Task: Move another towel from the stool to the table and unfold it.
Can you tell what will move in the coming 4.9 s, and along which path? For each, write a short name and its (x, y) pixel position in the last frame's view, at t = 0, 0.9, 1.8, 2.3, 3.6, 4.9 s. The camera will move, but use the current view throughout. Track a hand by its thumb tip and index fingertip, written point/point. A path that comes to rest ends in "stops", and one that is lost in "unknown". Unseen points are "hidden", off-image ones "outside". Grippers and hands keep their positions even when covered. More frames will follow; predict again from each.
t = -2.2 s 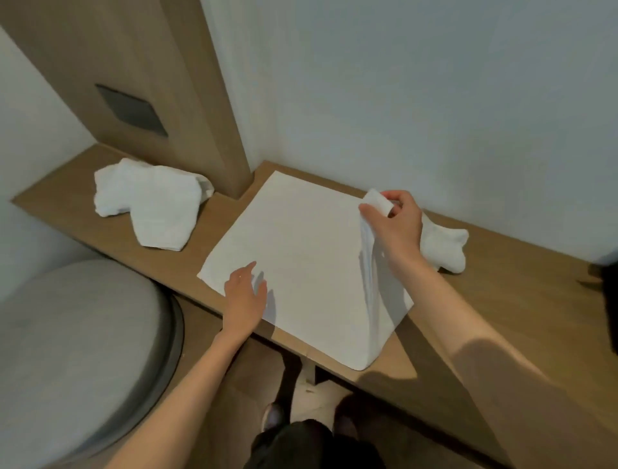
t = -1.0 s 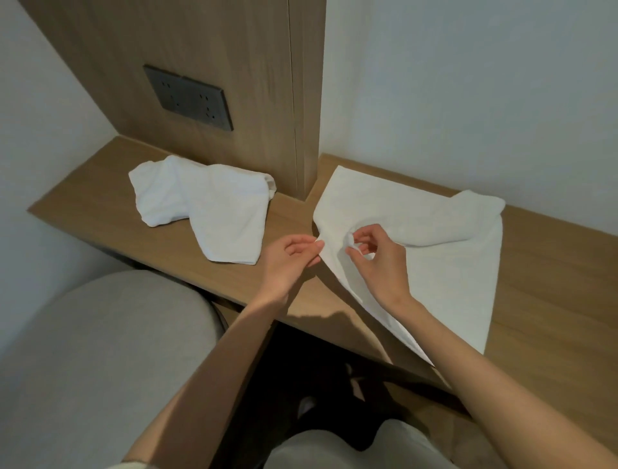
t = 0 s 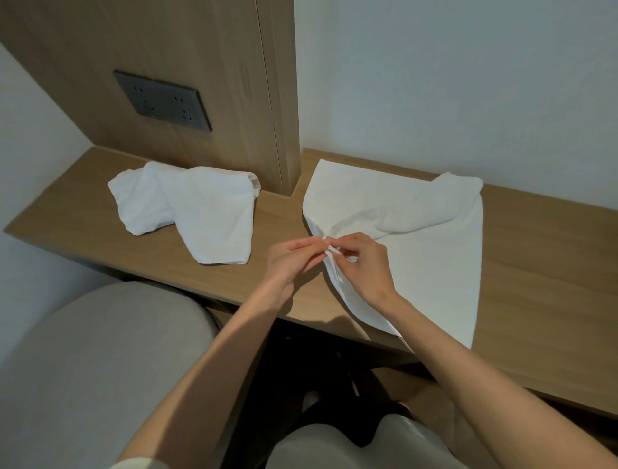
white towel: (404, 237) (455, 207) (557, 272) (586, 101) (474, 304) (466, 281)
left hand: (327, 245)/(323, 241) (381, 118)/(385, 124) (398, 148)/(411, 145) outside/(423, 2) (368, 363)/(342, 344) (435, 228)/(433, 205)
right hand: (333, 251)/(328, 239) outside/(603, 238) outside outside (592, 416)/(595, 412) (459, 231)/(462, 211)

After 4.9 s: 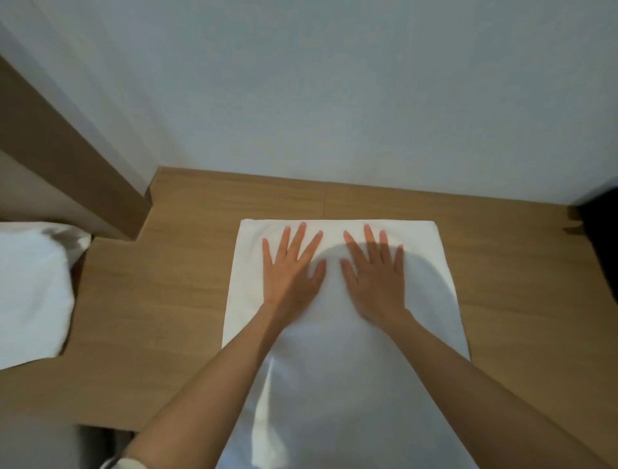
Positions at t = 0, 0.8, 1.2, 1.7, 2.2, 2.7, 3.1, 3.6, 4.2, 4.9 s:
white towel: (338, 338) (338, 338) (338, 338) (351, 346) (353, 295) (349, 289) (349, 289) (349, 289) (349, 289) (349, 314)
left hand: (319, 259)/(315, 229) (332, 276)/(315, 242) (287, 275)/(273, 244) (311, 307)/(301, 273) (321, 259)/(312, 230) (343, 312)/(336, 279) (289, 332)/(285, 297) (333, 406)/(339, 361) outside/(322, 425) outside/(245, 445)
right hand: (348, 259)/(351, 231) (356, 273)/(367, 241) (402, 290)/(409, 263) (392, 320)/(396, 288) (393, 274)/(396, 247) (370, 318)/(378, 285) (411, 340)/(413, 304) (408, 409)/(392, 366) outside/(423, 417) outside/(466, 451)

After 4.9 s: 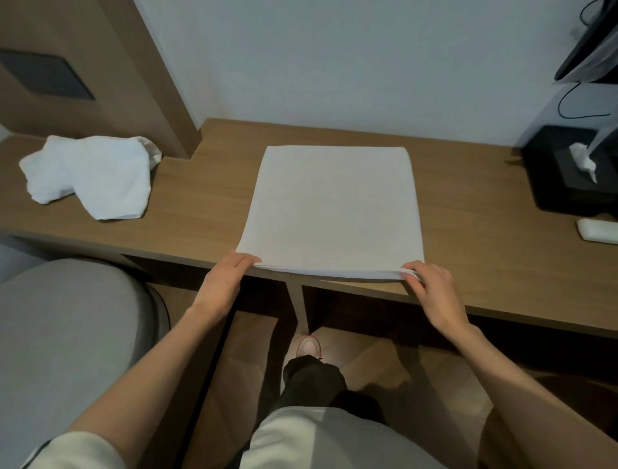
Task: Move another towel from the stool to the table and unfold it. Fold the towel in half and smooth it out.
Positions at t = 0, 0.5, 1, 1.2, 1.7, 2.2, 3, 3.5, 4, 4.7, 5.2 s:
white towel: (333, 208) (335, 193) (335, 179) (336, 182) (338, 191) (339, 191) (338, 177) (336, 183) stops
left hand: (233, 279)/(255, 257) (238, 179)/(236, 176) (255, 121)/(256, 123) (264, 122)/(265, 124) (272, 131)/(272, 139) (275, 134)/(267, 134) (261, 163)/(258, 179) (262, 173)/(253, 172) (333, 172)/(334, 155) (293, 159)/(278, 141) (316, 159)/(310, 141)
right hand: (402, 276)/(399, 270) (431, 189)/(427, 190) (422, 127)/(420, 130) (415, 128)/(412, 136) (409, 141)/(409, 153) (405, 148)/(409, 155) (416, 170)/(412, 186) (409, 188)/(418, 181) (338, 181)/(345, 157) (370, 177)/(379, 156) (340, 165)/(345, 148)

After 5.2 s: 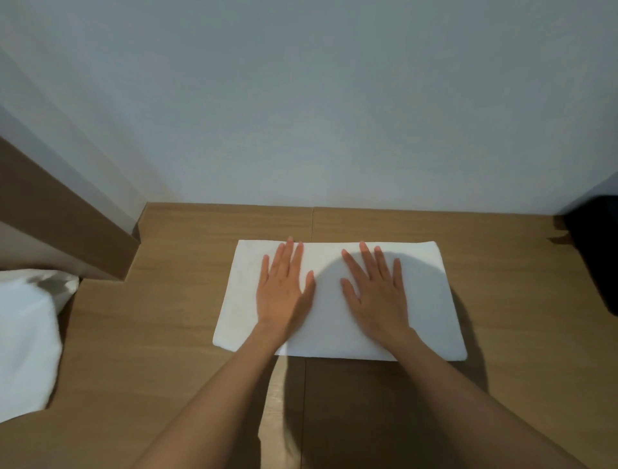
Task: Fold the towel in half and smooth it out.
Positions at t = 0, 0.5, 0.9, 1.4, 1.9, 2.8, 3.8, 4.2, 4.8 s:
white towel: (336, 299) (336, 299) (336, 299) (339, 297) (328, 308) outside hidden hidden hidden
left hand: (309, 270)/(297, 240) (279, 266)/(256, 238) (250, 273)/(243, 254) (245, 272)/(231, 254) (220, 283)/(200, 255) outside unknown
right hand: (345, 279)/(348, 248) (385, 274)/(397, 246) (416, 290)/(428, 264) (426, 282)/(429, 262) (426, 283)/(431, 255) outside outside unknown

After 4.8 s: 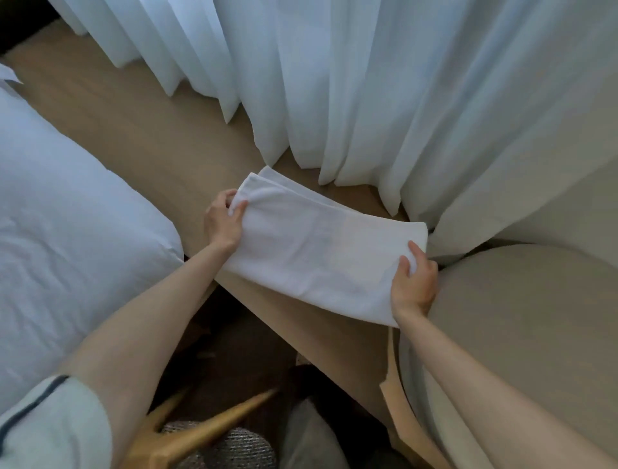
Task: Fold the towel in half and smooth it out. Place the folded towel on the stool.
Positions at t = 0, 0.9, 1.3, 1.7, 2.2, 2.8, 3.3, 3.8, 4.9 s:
white towel: (323, 253) (307, 226) stops
left hand: (244, 198)/(237, 192) (250, 179)/(244, 185) (248, 175)/(244, 181) (250, 182)/(244, 188) (297, 196)/(300, 176) (283, 198)/(281, 177) (287, 207)/(296, 186) (368, 248)/(383, 227) unknown
right hand: (407, 257)/(412, 243) (363, 241)/(376, 229) (370, 231)/(380, 222) (366, 241)/(376, 230) (331, 225)/(339, 205) (332, 226)/(345, 210) (339, 224)/(350, 205) (433, 267)/(438, 247) unknown

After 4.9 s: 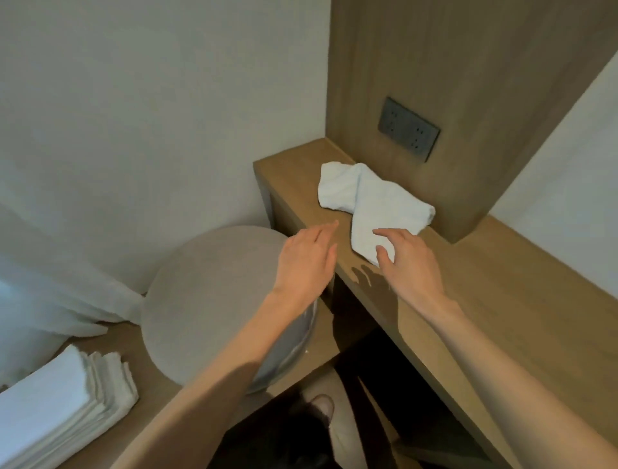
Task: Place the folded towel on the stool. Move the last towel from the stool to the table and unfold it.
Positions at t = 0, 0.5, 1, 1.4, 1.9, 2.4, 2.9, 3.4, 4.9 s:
white towel: (375, 205) (375, 205) (376, 199) (377, 192) (429, 252) (507, 374) outside outside outside
left hand: (334, 241)/(334, 216) (363, 257)/(368, 228) (365, 238)/(366, 233) (373, 224)/(380, 219) (408, 209)/(418, 209) (528, 265)/(542, 267) (598, 208)/(569, 224) outside/(593, 265) (486, 367)/(478, 367)
right hand: (377, 244)/(375, 230) (383, 256)/(385, 244) (394, 249)/(393, 251) (419, 221)/(416, 218) (544, 220)/(536, 216) outside outside outside outside

